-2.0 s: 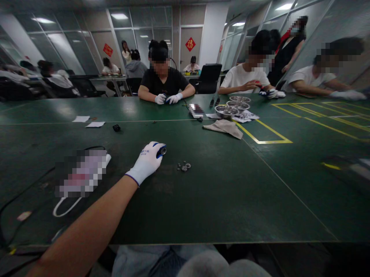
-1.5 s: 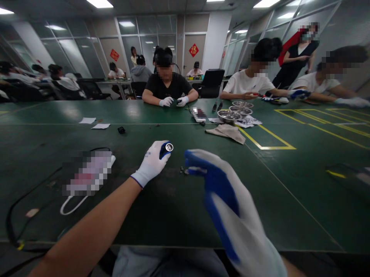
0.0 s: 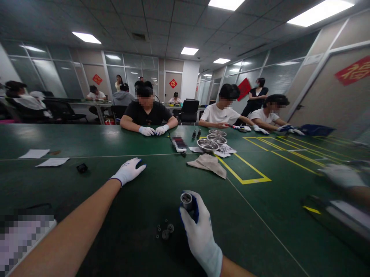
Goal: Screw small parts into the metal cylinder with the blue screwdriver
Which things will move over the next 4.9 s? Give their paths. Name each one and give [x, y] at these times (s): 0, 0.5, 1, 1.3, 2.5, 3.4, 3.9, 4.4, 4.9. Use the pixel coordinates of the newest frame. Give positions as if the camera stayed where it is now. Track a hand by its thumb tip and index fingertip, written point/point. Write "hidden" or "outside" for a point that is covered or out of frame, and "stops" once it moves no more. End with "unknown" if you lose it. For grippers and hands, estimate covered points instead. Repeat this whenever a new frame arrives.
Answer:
metal cylinder with shaft: [187, 200] [192, 207] [193, 207] [193, 208] [193, 206] [187, 224] [170, 251] [118, 236] [109, 245]
left hand: [146, 166]/[141, 160] [154, 186]/[151, 177] [162, 213]/[162, 198] [162, 221]/[165, 206] [164, 221]/[168, 218] [164, 221]/[169, 208] [167, 224]/[169, 207] [122, 205]/[133, 193] [122, 212]/[134, 190]
right hand: [183, 207]/[183, 195] [184, 199]/[184, 192] [184, 195]/[184, 191] [184, 194]/[184, 192] [187, 195]/[186, 193] [177, 205]/[176, 199] [162, 222]/[162, 200] [204, 177]/[204, 172] [220, 174]/[219, 173]

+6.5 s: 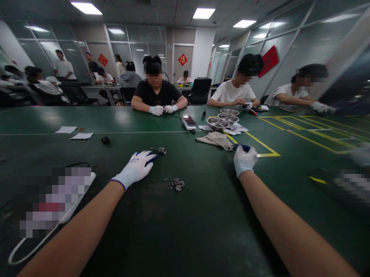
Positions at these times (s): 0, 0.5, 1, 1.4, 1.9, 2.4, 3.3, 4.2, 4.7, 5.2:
metal cylinder with shaft: [161, 151] [178, 128] [178, 128] [178, 128] [178, 128] [178, 128] hidden hidden hidden hidden
metal cylinder with shaft: [235, 147] [235, 147] [235, 147] [240, 147] [226, 147] [189, 161] [207, 162] [202, 168] stops
left hand: [152, 162]/[156, 155] [159, 154]/[161, 148] [159, 155]/[160, 149] [158, 156]/[159, 150] [160, 169]/[161, 162] [166, 182]/[168, 174] [168, 170]/[167, 174] [156, 174]/[156, 165] [156, 171]/[152, 164] [155, 169]/[154, 159]
right hand: [240, 147]/[240, 147] [242, 145]/[248, 145] [235, 141]/[241, 146] [240, 143]/[243, 144] [215, 147]/[218, 139] [184, 163]/[184, 150] [201, 152]/[203, 155] [194, 158]/[194, 160] [193, 159]/[194, 161] [193, 159]/[193, 163]

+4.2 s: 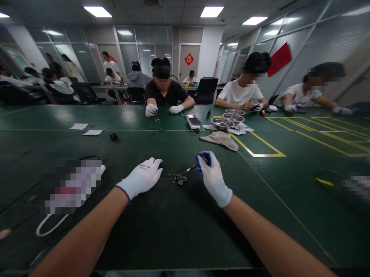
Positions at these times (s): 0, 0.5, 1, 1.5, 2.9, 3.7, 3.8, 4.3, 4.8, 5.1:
left hand: [159, 169]/[160, 161] [160, 166]/[156, 160] [159, 164]/[158, 156] [159, 164]/[156, 160] [153, 164]/[159, 152] [159, 167]/[160, 156] [159, 167]/[157, 160] [161, 168]/[160, 160] [166, 179]/[168, 170] [169, 177]/[171, 174]

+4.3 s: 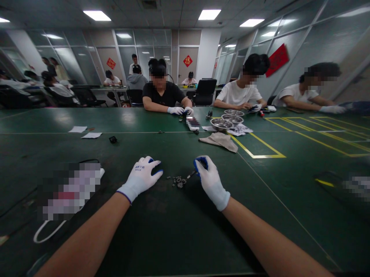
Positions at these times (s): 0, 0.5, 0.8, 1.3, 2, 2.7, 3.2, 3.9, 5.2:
metal cylinder with shaft: [201, 165] [203, 163] [202, 160] [195, 166] [185, 182] [184, 181] [194, 170] [185, 178] [184, 177]
left hand: [161, 171]/[159, 163] [166, 182]/[168, 173] [169, 180]/[171, 177] [168, 171]/[171, 167] [182, 182]/[184, 183] [182, 181]/[181, 180] [167, 180]/[166, 175] [175, 177]/[179, 169] [174, 172]/[176, 170]
right hand: [194, 159]/[194, 162] [195, 157]/[197, 159] [191, 159]/[195, 157] [187, 169]/[186, 162] [177, 188]/[177, 181] [179, 185]/[178, 177] [186, 170]/[188, 169] [177, 180]/[179, 178] [178, 180]/[179, 175]

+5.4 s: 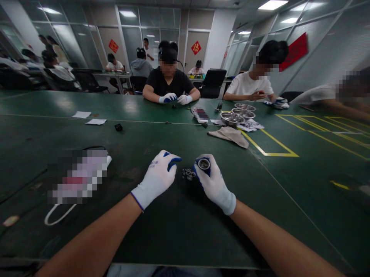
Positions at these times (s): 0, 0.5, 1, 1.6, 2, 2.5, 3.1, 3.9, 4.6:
metal cylinder with shaft: [204, 164] [204, 163] [199, 168] [196, 172] [196, 172] [195, 174] [200, 167] [210, 172] [213, 163]
left hand: [174, 164]/[180, 159] [179, 171]/[182, 171] [181, 164]/[185, 158] [189, 172]/[193, 165] [189, 172]/[193, 166] [194, 174]/[193, 175] [197, 184]/[199, 165] [178, 123]/[168, 118] [186, 146]/[186, 142]
right hand: [195, 164]/[197, 163] [196, 163]/[197, 163] [190, 168]/[193, 168] [187, 173]/[192, 174] [187, 173]/[192, 173] [187, 177]/[188, 174] [191, 170]/[192, 167] [201, 168]/[202, 168] [204, 159]/[206, 160]

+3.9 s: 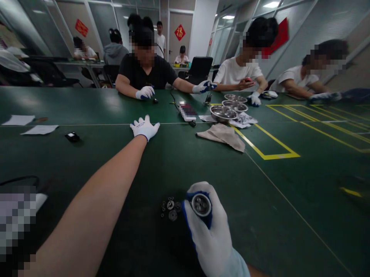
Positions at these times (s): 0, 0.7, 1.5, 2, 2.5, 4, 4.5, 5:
metal cylinder with shaft: [201, 205] [204, 185] [197, 182] [169, 178] [150, 167] [153, 167] stops
pile of small metal gears: [171, 209] [171, 209] [171, 209] [171, 209] [168, 204] [170, 196] stops
left hand: [159, 123]/[147, 117] [169, 155]/[169, 148] [175, 205]/[178, 180] [171, 192]/[170, 175] [156, 176]/[154, 166] [159, 175]/[157, 166] stops
right hand: [187, 198]/[189, 196] [191, 181]/[194, 180] [185, 182]/[186, 172] [183, 189]/[174, 170] [168, 212]/[168, 193] [178, 180]/[177, 171] [177, 187]/[178, 171] [179, 175]/[180, 164]

